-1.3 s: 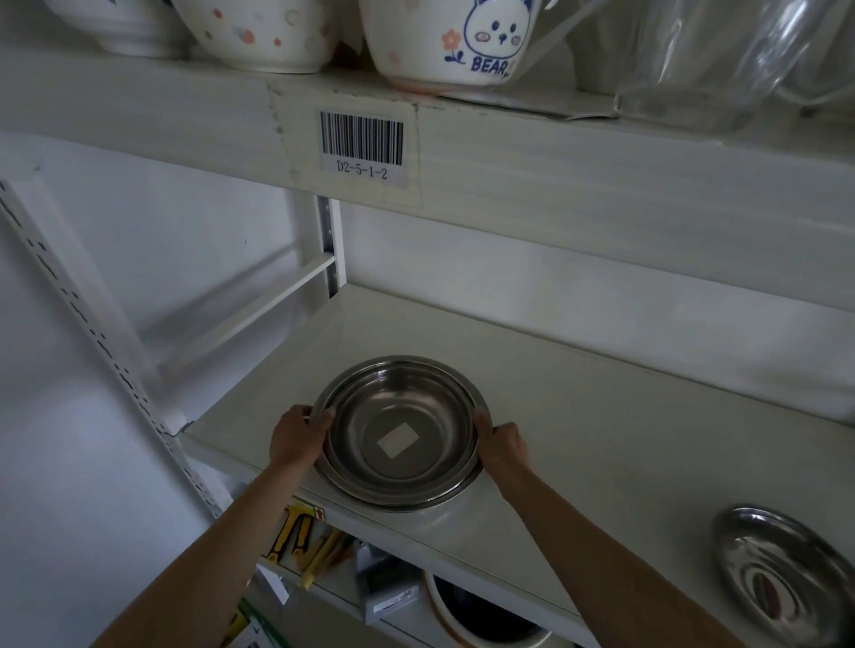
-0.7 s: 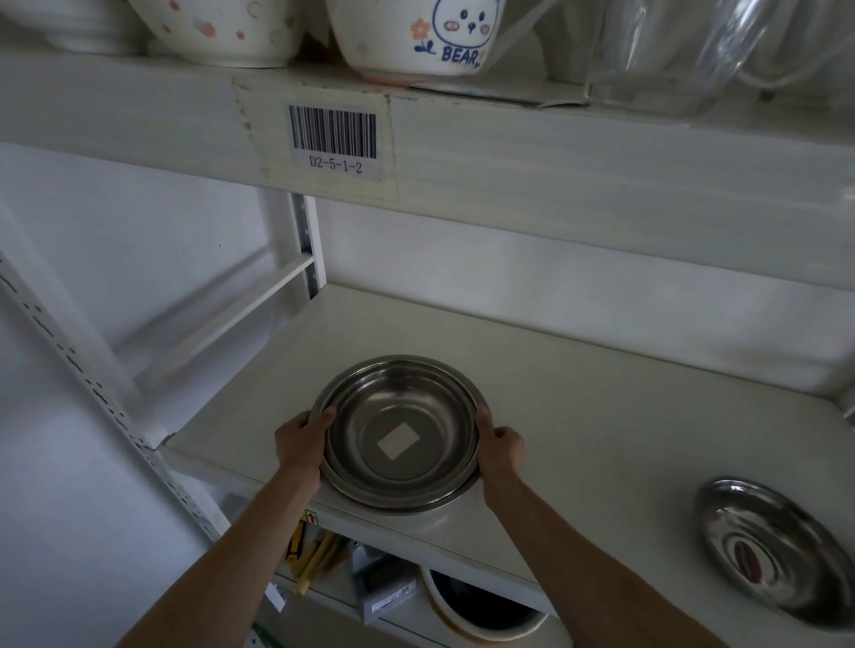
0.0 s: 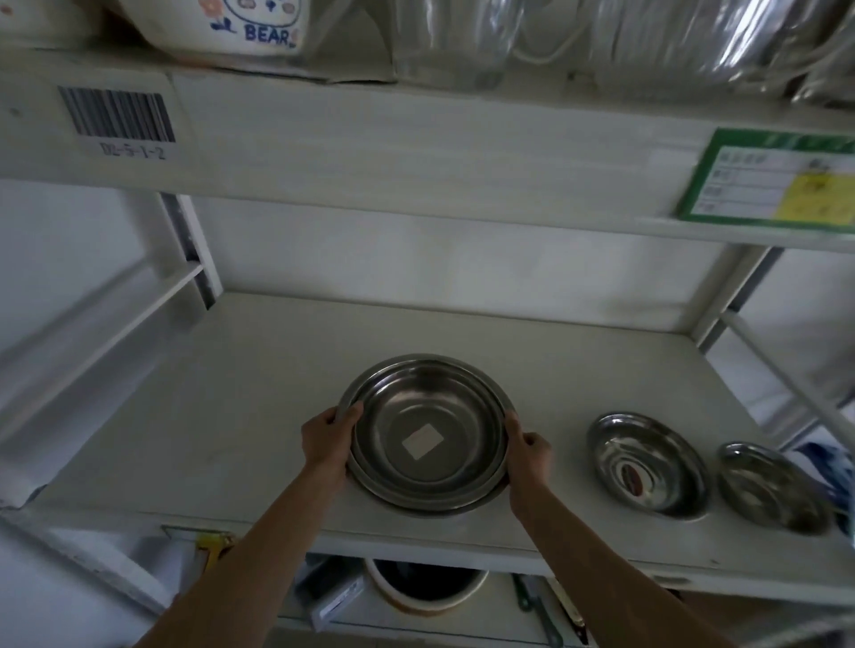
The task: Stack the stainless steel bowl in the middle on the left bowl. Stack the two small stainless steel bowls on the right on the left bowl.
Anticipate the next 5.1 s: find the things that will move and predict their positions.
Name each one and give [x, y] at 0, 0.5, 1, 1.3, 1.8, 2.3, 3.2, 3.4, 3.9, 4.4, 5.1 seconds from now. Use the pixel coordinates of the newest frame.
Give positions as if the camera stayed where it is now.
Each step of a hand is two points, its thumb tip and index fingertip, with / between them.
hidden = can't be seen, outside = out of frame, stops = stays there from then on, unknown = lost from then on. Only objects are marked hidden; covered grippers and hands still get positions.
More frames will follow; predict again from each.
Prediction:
large stainless steel bowl stack: [426, 432] [455, 439] [464, 442] stops
small steel bowl with red sticker: [649, 465] [649, 465] [649, 465] [649, 465] [649, 465] [638, 463] [624, 411] [592, 389] [489, 376] [447, 408] [451, 428]
smallest plain steel bowl: [774, 488] [774, 488] [774, 488] [774, 488] [774, 488] [767, 487] [747, 444] [718, 418] [617, 373] [511, 375] [460, 411]
left hand: [362, 406]/[362, 416] [387, 413]/[386, 421] [435, 371]/[414, 359] [544, 387]/[538, 380] [632, 440]/[603, 432] [604, 461]/[583, 468] [585, 415]/[577, 417] [553, 398]/[547, 396] [460, 378]/[459, 384] [407, 413]/[411, 400] [414, 440]/[395, 426]
right hand: [507, 413]/[510, 445] [535, 419]/[537, 452] [561, 399]/[568, 400] [628, 403]/[623, 406] [795, 462]/[786, 469] [829, 508]/[816, 532] [790, 480]/[770, 480] [761, 451]/[742, 451] [661, 395]/[642, 401] [553, 382]/[543, 394] [495, 404]/[499, 429]

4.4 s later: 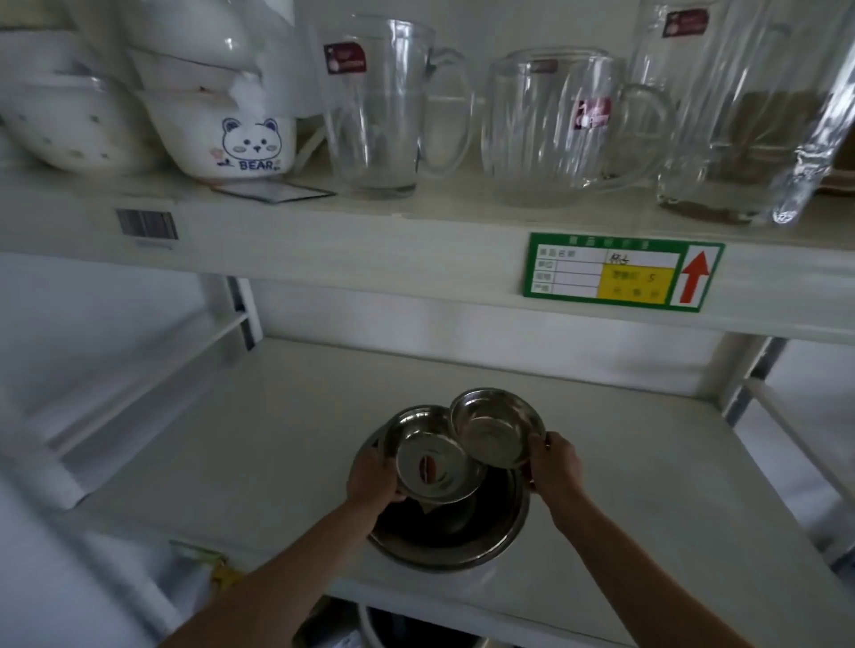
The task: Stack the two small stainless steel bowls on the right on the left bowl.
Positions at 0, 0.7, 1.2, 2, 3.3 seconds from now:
small steel bowl with red sticker: [432, 456] [439, 477] [434, 481] stops
smallest plain steel bowl: [496, 428] [445, 459] [435, 482] stops
left hand: [392, 457]/[398, 444] [399, 484]/[385, 470] [387, 457]/[382, 460] [401, 471]/[351, 447] [403, 462]/[349, 433]
right hand: [534, 437]/[526, 449] [478, 456]/[479, 480] [465, 464]/[473, 467] [471, 466]/[517, 441] [473, 462]/[518, 439]

